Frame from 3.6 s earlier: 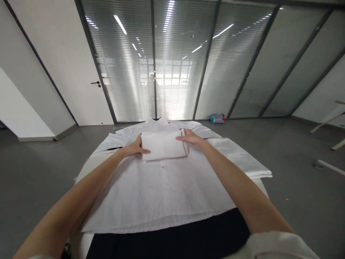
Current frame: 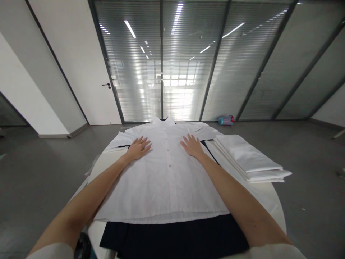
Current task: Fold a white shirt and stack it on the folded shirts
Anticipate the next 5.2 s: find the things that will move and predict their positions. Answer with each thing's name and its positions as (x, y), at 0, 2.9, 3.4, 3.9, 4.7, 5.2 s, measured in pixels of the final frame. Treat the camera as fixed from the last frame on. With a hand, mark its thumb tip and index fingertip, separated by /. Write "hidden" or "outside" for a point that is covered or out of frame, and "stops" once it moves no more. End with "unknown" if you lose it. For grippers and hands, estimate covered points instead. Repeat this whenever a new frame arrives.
left hand: (150, 148)/(151, 143) (111, 143)/(104, 141) (111, 133)/(107, 132) (127, 118)/(120, 108) (138, 144)/(142, 139) (130, 140)/(132, 137)
right hand: (181, 143)/(183, 137) (182, 144)/(183, 139) (182, 144)/(183, 140) (182, 143)/(183, 140) (192, 134)/(193, 135) (199, 132)/(201, 139)

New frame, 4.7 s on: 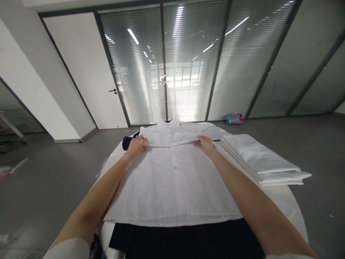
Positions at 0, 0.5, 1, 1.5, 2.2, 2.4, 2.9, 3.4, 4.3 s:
left hand: (144, 146)/(147, 142) (136, 143)/(138, 140) (137, 143)/(136, 141) (138, 145)/(138, 143) (138, 145)/(138, 143) (138, 145)/(138, 143) (138, 145)/(139, 143) (138, 145)/(139, 143) (177, 169)/(177, 166)
right hand: (197, 136)/(199, 136) (205, 133)/(207, 140) (206, 135)/(206, 141) (198, 139)/(197, 144) (193, 142)/(194, 145) (193, 142)/(194, 145) (193, 143)/(194, 146) (194, 140)/(195, 143) (204, 134)/(204, 135)

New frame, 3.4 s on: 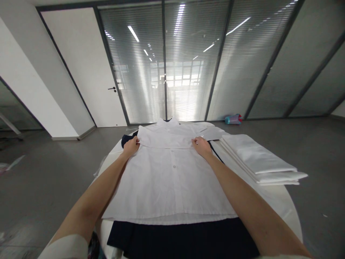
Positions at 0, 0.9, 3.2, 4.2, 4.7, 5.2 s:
left hand: (137, 144)/(138, 142) (176, 168)/(176, 166) (159, 148)/(161, 146) (106, 216)/(127, 209) (112, 217)/(108, 226) (113, 223)/(117, 218)
right hand: (194, 140)/(194, 143) (204, 134)/(203, 135) (212, 162)/(211, 156) (252, 210)/(241, 200) unknown

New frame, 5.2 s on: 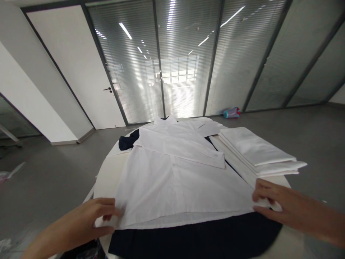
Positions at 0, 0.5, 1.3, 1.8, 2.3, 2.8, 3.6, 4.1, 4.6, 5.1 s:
left hand: (113, 223)/(118, 218) (182, 184)/(190, 166) (136, 146)/(138, 144) (136, 147)/(136, 147) unknown
right hand: (253, 202)/(256, 202) (217, 158)/(217, 158) (218, 151)/(218, 151) (219, 153)/(215, 150) (217, 157)/(213, 151) (217, 154)/(217, 148) (205, 172)/(203, 174) (216, 148)/(216, 150) (220, 159)/(218, 153) (200, 163)/(200, 150)

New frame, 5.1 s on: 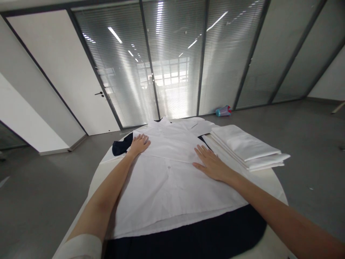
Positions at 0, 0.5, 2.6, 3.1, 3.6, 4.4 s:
right hand: (194, 163)/(194, 150) (194, 169)/(192, 156) (212, 127)/(214, 125) unknown

